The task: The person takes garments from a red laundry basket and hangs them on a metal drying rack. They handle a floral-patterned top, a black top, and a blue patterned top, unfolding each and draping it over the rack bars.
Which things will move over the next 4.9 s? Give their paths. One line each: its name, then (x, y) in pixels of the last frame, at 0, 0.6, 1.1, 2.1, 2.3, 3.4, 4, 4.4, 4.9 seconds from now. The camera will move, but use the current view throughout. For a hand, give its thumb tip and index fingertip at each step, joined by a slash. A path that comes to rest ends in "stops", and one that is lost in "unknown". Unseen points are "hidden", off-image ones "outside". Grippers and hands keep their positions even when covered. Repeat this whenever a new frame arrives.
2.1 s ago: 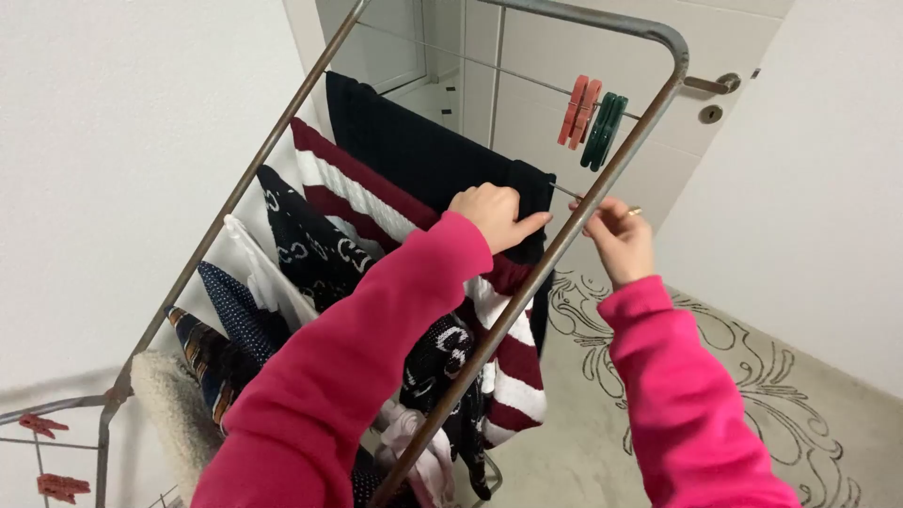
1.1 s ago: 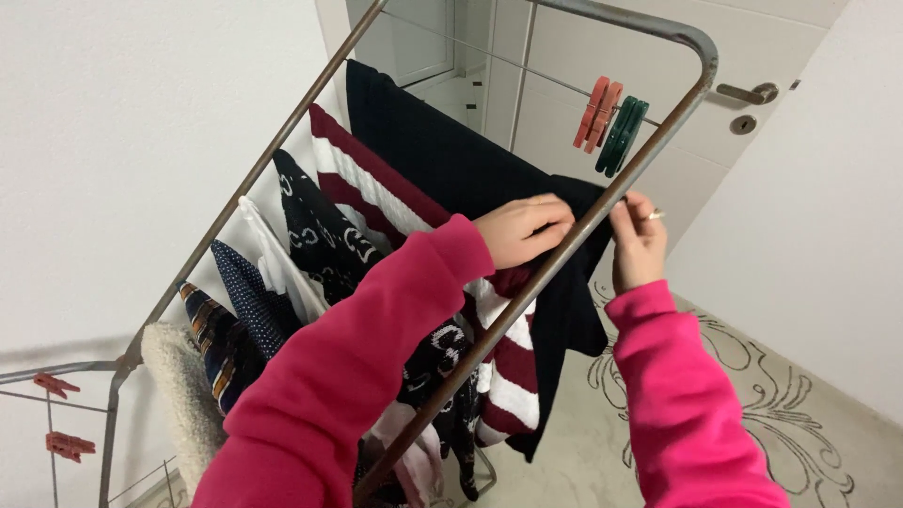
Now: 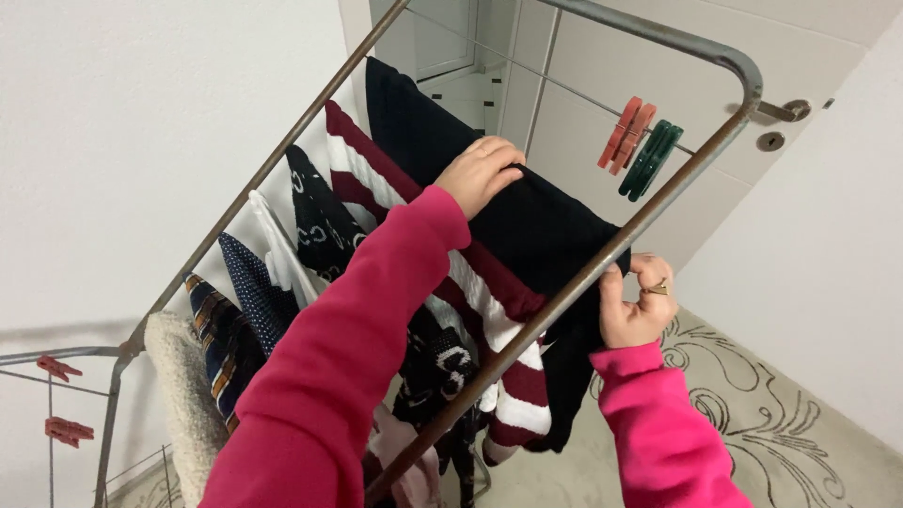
black top: (515, 209) (481, 195) (483, 203) (433, 164) (405, 141) (381, 137) (389, 96) (458, 192) (458, 173)
left hand: (519, 170)/(525, 160) (414, 107)/(428, 105) (353, 74)/(359, 77) (308, 65)/(322, 66) (301, 81)/(312, 88) (316, 111)/(315, 102) (312, 66)/(331, 72) (328, 76)/(329, 79) (329, 49)/(340, 71)
right hand: (614, 260)/(617, 268) (607, 129)/(608, 144) (452, 76)/(462, 75) (408, 74)/(406, 59) (393, 86)/(392, 57) (390, 45)/(374, 31) (350, 128)/(323, 116) (377, 153)/(366, 151) (503, 284)/(476, 267)

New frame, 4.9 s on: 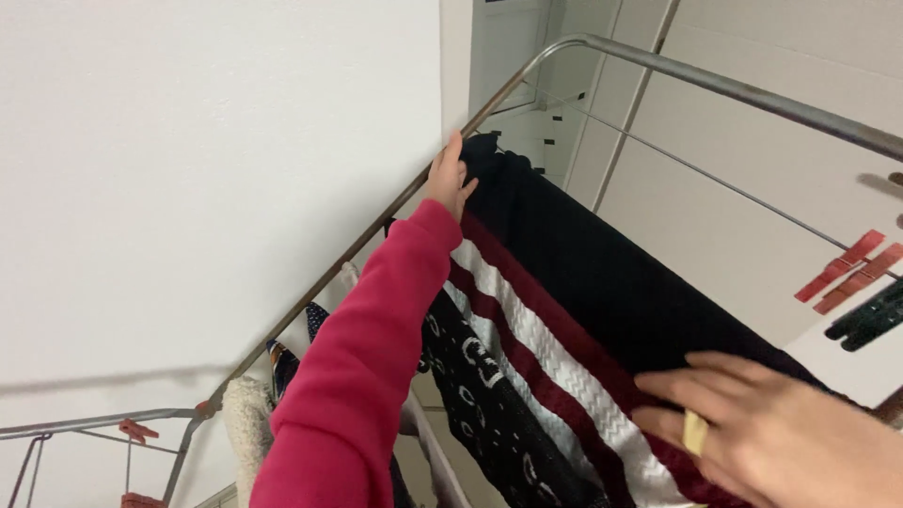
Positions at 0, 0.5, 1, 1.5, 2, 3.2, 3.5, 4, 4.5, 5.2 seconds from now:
black top: (614, 289) (643, 314) (626, 311) (617, 295) (610, 292) (616, 308) (640, 320) stops
left hand: (454, 130)/(450, 143) (488, 139)/(494, 167) (501, 195)/(487, 195) (476, 108)/(466, 126) (469, 131)/(458, 136) (475, 126)/(469, 135) (468, 129)/(470, 135) (455, 168)/(464, 175) (409, 410)/(429, 396) outside
right hand: (682, 446)/(637, 413) outside/(698, 477) (779, 411)/(794, 368) (789, 358)/(842, 407) (793, 373)/(855, 431) (791, 410)/(817, 413) (809, 398)/(814, 389) (834, 465)/(828, 464) outside outside

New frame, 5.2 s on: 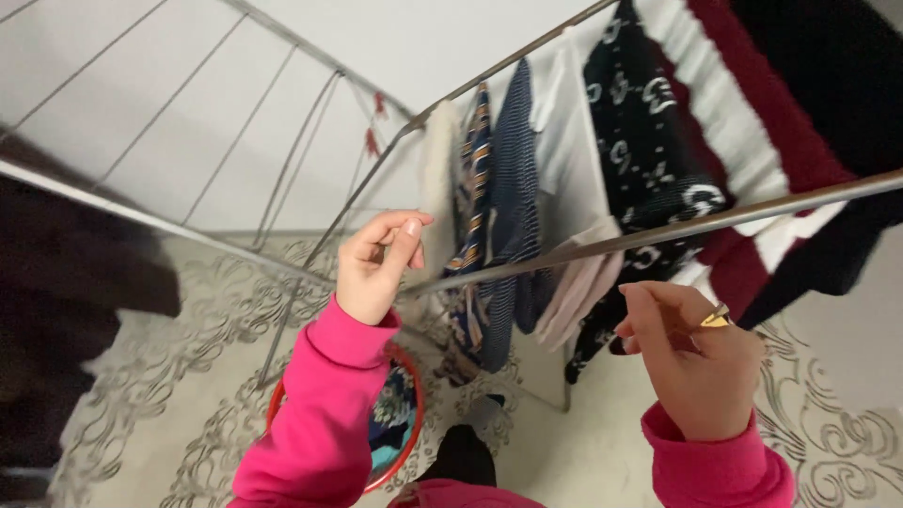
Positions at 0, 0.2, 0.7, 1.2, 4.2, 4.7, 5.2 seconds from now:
navy floral top: (395, 399) (395, 399) (395, 399) (395, 399) (389, 380) (379, 390) (353, 390)
left hand: (412, 225)/(429, 224) (346, 268)/(364, 263) (155, 395)/(182, 380) outside unknown
right hand: (639, 295)/(633, 295) (569, 311)/(566, 313) (409, 355)/(407, 360) (290, 413)/(298, 411) (345, 416)/(348, 412) (378, 386)/(372, 377) (338, 341)/(332, 334)

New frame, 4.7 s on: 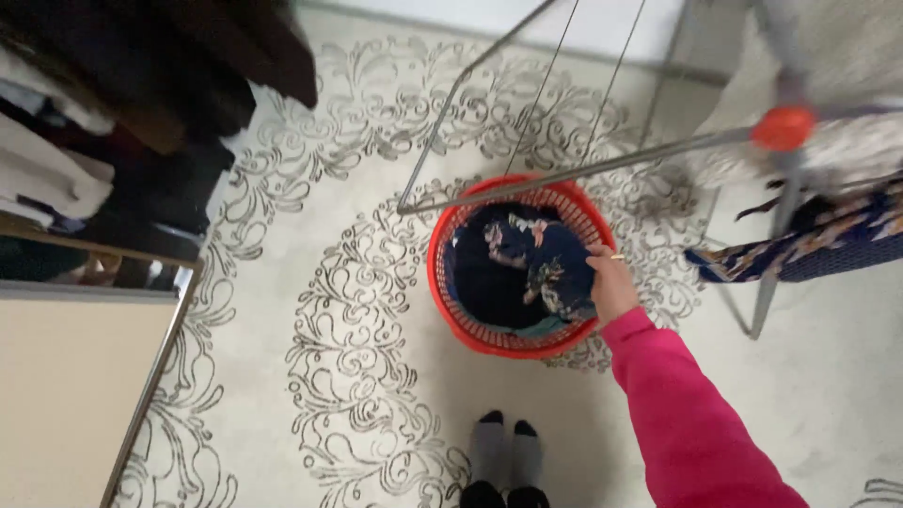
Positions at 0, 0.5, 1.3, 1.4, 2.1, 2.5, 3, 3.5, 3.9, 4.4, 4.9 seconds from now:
navy floral top: (546, 264) (607, 291) outside outside hidden hidden hidden hidden hidden outside outside
right hand: (595, 268)/(587, 253) (795, 199)/(773, 181) unknown

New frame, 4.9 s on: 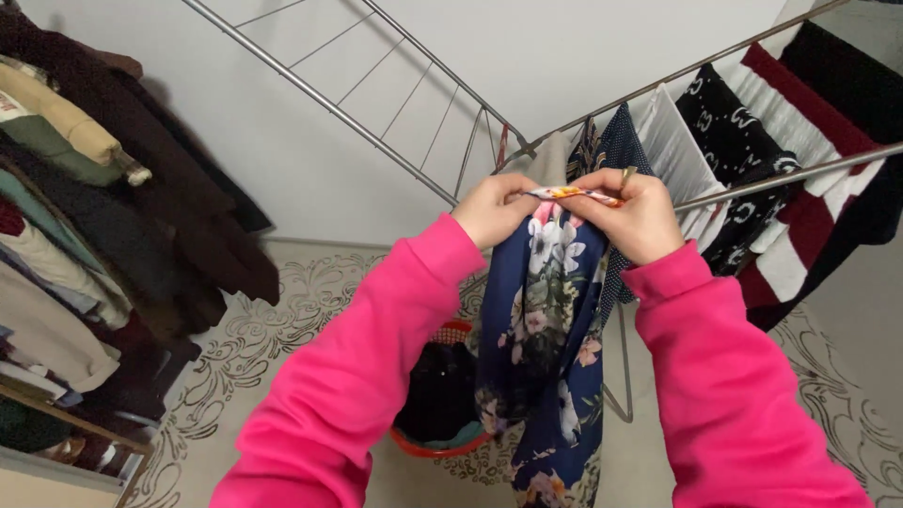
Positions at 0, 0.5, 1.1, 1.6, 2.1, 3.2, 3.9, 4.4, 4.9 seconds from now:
navy floral top: (546, 332) (534, 313) (542, 304) (554, 328) (545, 306) (471, 266) (517, 280) (532, 298) (574, 335)
left hand: (539, 203)/(547, 198) (557, 189)/(558, 191) (565, 213)/(563, 186) (556, 177)/(565, 170) (618, 150)/(609, 163) (384, 5)/(352, 48) (386, 143)/(381, 143) (407, 145)/(397, 148) (441, 180)/(435, 182)
right hand: (567, 201)/(567, 189) (625, 208)/(624, 207) (649, 177)/(644, 178) (636, 190)/(631, 189) (600, 232)/(601, 243) (622, 271)/(619, 268) (740, 247)/(742, 246) (779, 282)/(788, 285) (850, 344)/(866, 337)

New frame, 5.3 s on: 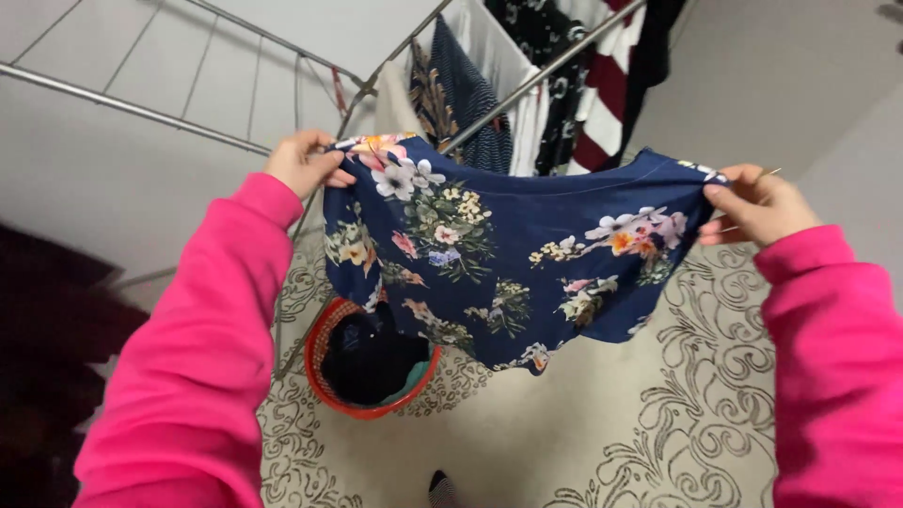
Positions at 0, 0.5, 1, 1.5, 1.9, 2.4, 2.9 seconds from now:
navy floral top: (501, 254) (618, 166) (567, 375) (565, 382) (571, 348) (585, 336) (608, 299)
left hand: (341, 157)/(337, 151) (410, 83)/(409, 42) (441, 312)/(431, 306) (438, 267)/(439, 274) (436, 232)/(440, 235) (531, 129)/(537, 154) (691, 29)/(702, 8)
right hand: (709, 192)/(710, 187) outside (712, 377)/(734, 364) (760, 327)/(766, 320) (780, 288)/(778, 283) (820, 161)/(816, 158) (832, 21)/(829, 15)

